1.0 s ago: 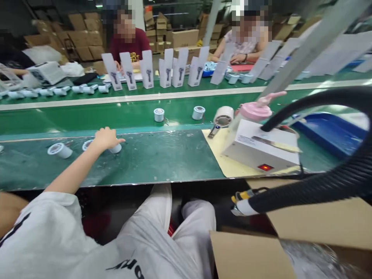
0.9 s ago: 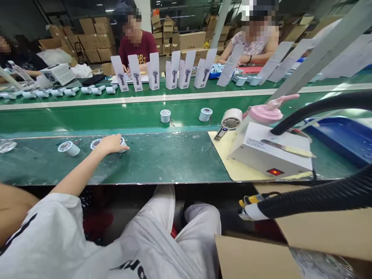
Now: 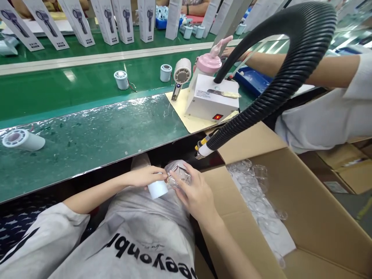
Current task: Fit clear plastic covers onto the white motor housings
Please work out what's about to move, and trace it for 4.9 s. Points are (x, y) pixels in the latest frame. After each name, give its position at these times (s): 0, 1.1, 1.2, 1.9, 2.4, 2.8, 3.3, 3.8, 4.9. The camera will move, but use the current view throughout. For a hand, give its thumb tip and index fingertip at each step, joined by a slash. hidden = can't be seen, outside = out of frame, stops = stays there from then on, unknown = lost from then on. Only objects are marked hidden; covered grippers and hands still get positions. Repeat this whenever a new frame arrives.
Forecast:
white cylindrical motor housing: (158, 188) (167, 181) (167, 182) (167, 190) (167, 191) (169, 191) (179, 176) (186, 163) (183, 189)
clear plastic cover: (178, 175) (178, 186) (177, 187) (177, 192) (177, 194) (178, 194) (185, 181) (190, 168) (202, 197)
left hand: (172, 178)/(167, 185) (168, 195)/(174, 173) (168, 194)/(173, 173) (163, 207)/(178, 178) (162, 207)/(178, 179) (162, 207)/(178, 178) (174, 190)/(187, 165) (182, 175)/(193, 156) (175, 201)/(187, 200)
right hand: (177, 183)/(168, 172) (176, 194)/(174, 185) (174, 196)/(172, 184) (176, 199)/(176, 182) (181, 187)/(177, 184) (183, 178)/(173, 188) (188, 168)/(177, 175) (194, 158)/(185, 164) (206, 179)/(194, 189)

